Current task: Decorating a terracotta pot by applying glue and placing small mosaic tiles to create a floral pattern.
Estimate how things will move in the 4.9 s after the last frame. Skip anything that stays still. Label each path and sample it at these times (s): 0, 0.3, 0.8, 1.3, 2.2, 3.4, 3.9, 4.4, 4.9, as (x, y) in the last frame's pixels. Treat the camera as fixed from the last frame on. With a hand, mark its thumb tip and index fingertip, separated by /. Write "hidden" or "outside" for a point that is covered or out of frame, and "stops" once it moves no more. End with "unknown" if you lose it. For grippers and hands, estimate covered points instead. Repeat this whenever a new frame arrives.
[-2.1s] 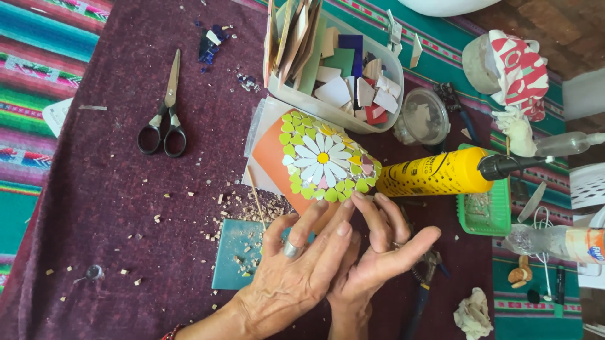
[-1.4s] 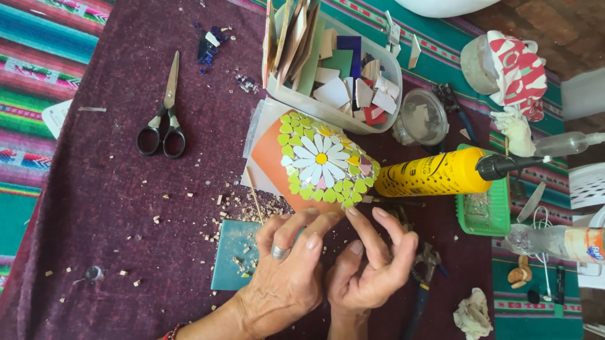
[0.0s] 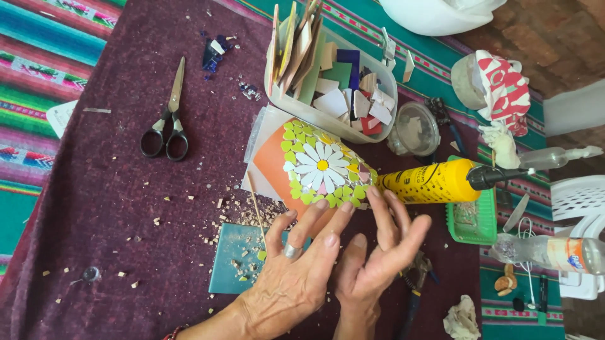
left hand: (333, 253)/(337, 236) (279, 250)/(307, 219) (301, 260)/(307, 240) (309, 250)/(308, 219) (310, 246)/(315, 214) (298, 238)/(300, 202) (323, 232)/(319, 197) (334, 258)/(337, 238) (341, 254)/(344, 227)
right hand: (367, 233)/(426, 218) (362, 239)/(420, 225) (351, 244)/(408, 235) (342, 244)/(404, 238) (347, 244)/(411, 235) (349, 245)/(412, 235) (349, 247)/(411, 233) (361, 250)/(426, 242) (357, 248)/(421, 237)

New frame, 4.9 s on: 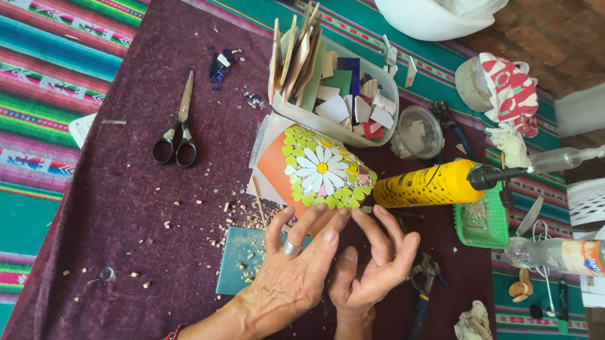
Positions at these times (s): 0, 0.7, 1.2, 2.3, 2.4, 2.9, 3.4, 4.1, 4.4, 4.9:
left hand: (338, 252)/(342, 227) (336, 250)/(345, 217) (338, 246)/(343, 223) (336, 240)/(342, 209) (333, 239)/(336, 214) (322, 250)/(344, 221) outside/(342, 336) (294, 259)/(321, 255) (290, 252)/(301, 236) (251, 232)/(232, 172)
right hand: (355, 247)/(415, 234) (367, 242)/(428, 229) (370, 237)/(422, 212) (368, 232)/(423, 205) (365, 228)/(421, 204) (372, 232)/(416, 219) (341, 253)/(351, 272) (356, 262)/(382, 251) (384, 260)/(389, 250) (320, 245)/(332, 215)

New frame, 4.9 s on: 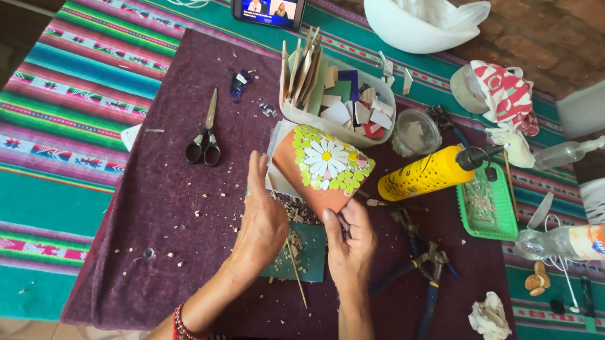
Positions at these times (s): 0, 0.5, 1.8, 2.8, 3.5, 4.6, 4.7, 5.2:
left hand: (269, 209)/(253, 156) (287, 219)/(262, 164) (310, 239)/(274, 184) (295, 246)/(274, 195) (303, 262)/(295, 208) (295, 199)/(301, 189) (295, 205)/(302, 198) (300, 207)/(307, 200)
right hand: (327, 214)/(337, 192) (362, 209)/(369, 191) (368, 141)/(356, 130) (334, 223)/(350, 205) (342, 226)/(373, 203) (351, 213)/(368, 198) (354, 215)/(367, 206) (354, 209)/(364, 203)

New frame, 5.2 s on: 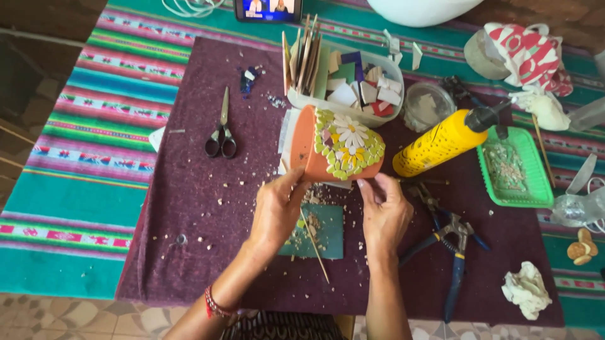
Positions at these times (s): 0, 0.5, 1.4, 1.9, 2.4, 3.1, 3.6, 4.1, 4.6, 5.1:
terracotta pot with flower mosaic: (337, 144) (336, 133) (335, 135) (340, 136) (340, 136) (330, 136) (328, 137) (324, 138) stops
yellow glue bottle: (444, 142) (444, 142) (444, 142) (444, 142) (474, 136) (496, 149) (444, 82) (428, 73) (421, 84) (411, 81)
left hand: (308, 184)/(314, 177) (294, 170)/(299, 157) (290, 170)/(299, 151) (338, 202)/(362, 188) (477, 162)/(467, 98) (295, 160)/(297, 160) (294, 164)/(291, 157) (294, 163)/(293, 157) stops
right hand: (363, 184)/(373, 177) (362, 172)/(371, 164) (300, 226)/(292, 225) (345, 201)/(343, 199) (430, 174)/(423, 156) (410, 146)/(491, 128) (358, 97)/(425, 73) (346, 90)/(415, 64) (344, 100)/(411, 78) (339, 101)/(400, 78)

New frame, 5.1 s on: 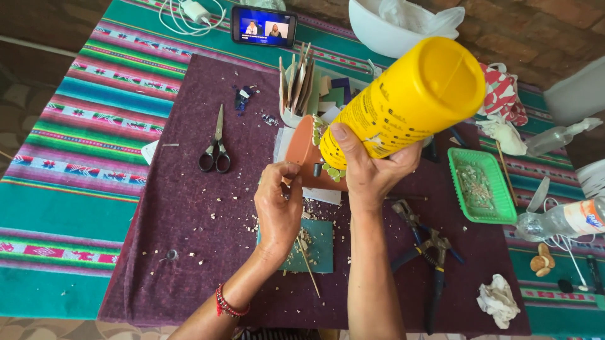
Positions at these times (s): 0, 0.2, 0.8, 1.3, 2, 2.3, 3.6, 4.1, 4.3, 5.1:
terracotta pot with flower mosaic: (315, 155) (314, 155) (315, 155) (314, 154) (330, 155) stops
yellow glue bottle: (402, 109) (400, 106) (406, 111) (410, 112) (313, 228) (388, 217) (388, 207) stops
left hand: (294, 177)/(297, 173) (295, 177)/(297, 173) (294, 177)/(298, 174) (295, 177)/(297, 173) (338, 209)/(319, 151) (384, 250)/(375, 174) (296, 236)/(300, 222) (314, 229)/(318, 211) (311, 217)/(314, 205) (311, 178)/(315, 165)
right hand: (342, 124)/(397, 107) (341, 122)/(392, 102) (345, 121)/(402, 101) (351, 122)/(414, 102) (330, 232)/(339, 225) (360, 232)/(427, 214) (302, 243)/(294, 235) (317, 219)/(315, 222) (317, 213)/(315, 219) (314, 203)/(321, 196)

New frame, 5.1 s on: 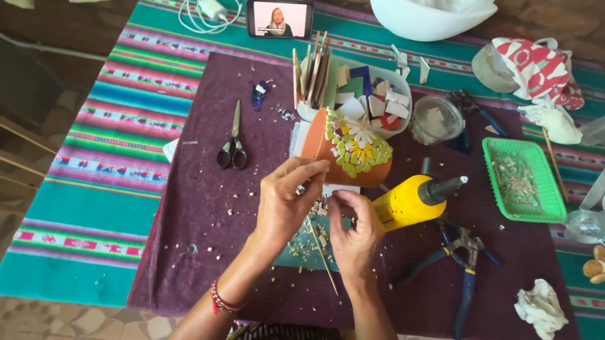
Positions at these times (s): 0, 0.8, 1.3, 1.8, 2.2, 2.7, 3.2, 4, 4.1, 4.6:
left hand: (324, 175)/(328, 162) (336, 159)/(341, 148) (334, 154)/(316, 127) (336, 153)/(321, 127) (335, 154)/(324, 129) (311, 163)/(308, 134) (315, 167)/(315, 148) (317, 163)/(290, 138) stops
right hand: (329, 201)/(336, 193) (329, 193)/(336, 184) (331, 190)/(336, 181) (328, 193)/(335, 183) (328, 193)/(335, 185) (341, 199)/(338, 198) (343, 187)/(334, 194) (342, 187)/(338, 199) (340, 186)/(333, 196) (342, 197)/(332, 194)

